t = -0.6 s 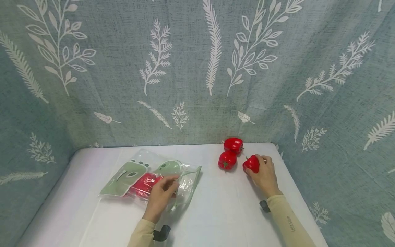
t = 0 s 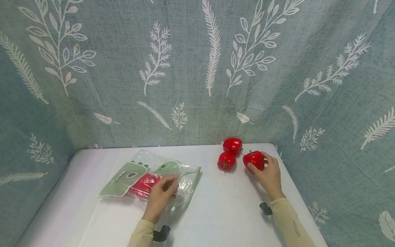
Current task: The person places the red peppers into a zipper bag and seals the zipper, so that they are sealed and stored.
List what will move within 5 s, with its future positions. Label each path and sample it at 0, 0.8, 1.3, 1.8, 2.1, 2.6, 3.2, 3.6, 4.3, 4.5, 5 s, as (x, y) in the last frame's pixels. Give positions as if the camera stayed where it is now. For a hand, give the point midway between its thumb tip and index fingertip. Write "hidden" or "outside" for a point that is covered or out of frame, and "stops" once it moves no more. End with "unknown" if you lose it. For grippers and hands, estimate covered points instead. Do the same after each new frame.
red bell pepper: (254, 162) (241, 163) (223, 174) (204, 186) (198, 187) (190, 190) (183, 192) (181, 192) (176, 191) (173, 191) (165, 188)
right hand: (250, 158) (240, 158) (221, 169) (203, 179) (198, 180) (189, 182) (183, 186) (182, 187) (178, 188) (177, 189) (175, 192)

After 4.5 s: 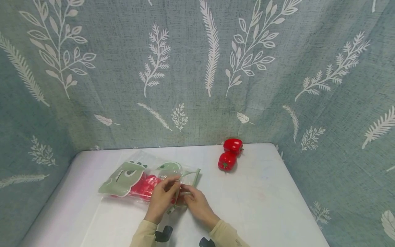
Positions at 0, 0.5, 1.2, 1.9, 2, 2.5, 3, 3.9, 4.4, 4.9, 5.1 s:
red bell pepper: (173, 191) (163, 189) (154, 178) stops
red bell pepper: (226, 161) (226, 161) (226, 161) (226, 161) (226, 161) (226, 161) (226, 161) (227, 163) (234, 165) (232, 169) (221, 172)
right hand: (177, 190) (175, 193) (172, 195) (185, 184) (191, 180) (217, 163) (218, 159) (220, 163) (230, 162) (231, 166) (221, 170)

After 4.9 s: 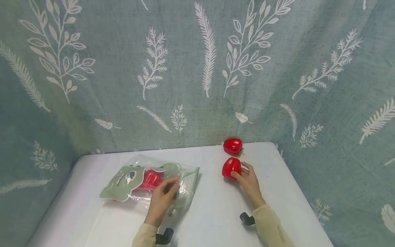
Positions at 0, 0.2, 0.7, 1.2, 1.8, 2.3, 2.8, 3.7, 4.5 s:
red bell pepper: (231, 168) (221, 172) (196, 184) (187, 190) (181, 191) (173, 192) (153, 192) (148, 191) (148, 191)
right hand: (231, 166) (221, 170) (197, 180) (185, 186) (183, 189) (176, 191) (175, 194) (185, 187) (218, 151)

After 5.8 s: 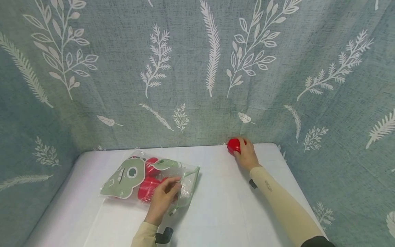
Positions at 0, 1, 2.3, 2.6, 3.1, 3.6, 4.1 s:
red bell pepper: (236, 146) (228, 156) (197, 187) (189, 192) (186, 192) (182, 192) (177, 190)
right hand: (230, 144) (229, 151) (199, 183) (191, 188) (189, 192) (185, 193) (180, 189)

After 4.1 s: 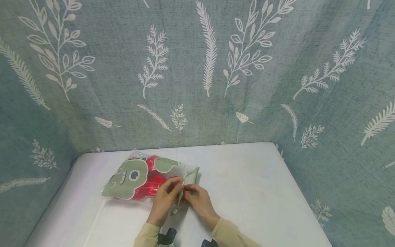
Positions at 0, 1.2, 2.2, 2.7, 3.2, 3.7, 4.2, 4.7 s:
red bell pepper: (175, 190) (174, 181) stops
left hand: (178, 181) (173, 186) (164, 223) (169, 219) (174, 218) stops
right hand: (179, 189) (190, 182) (192, 204) (182, 216) (176, 217) stops

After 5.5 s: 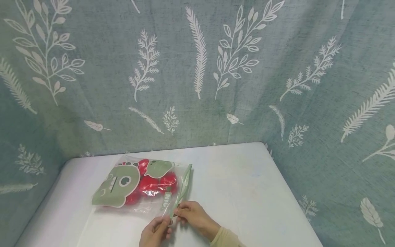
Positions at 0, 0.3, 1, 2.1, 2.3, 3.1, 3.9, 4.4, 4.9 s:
right hand: (170, 211) (171, 209) (171, 206) (171, 202) (171, 201) (172, 195) (174, 190) (174, 188) (174, 185)

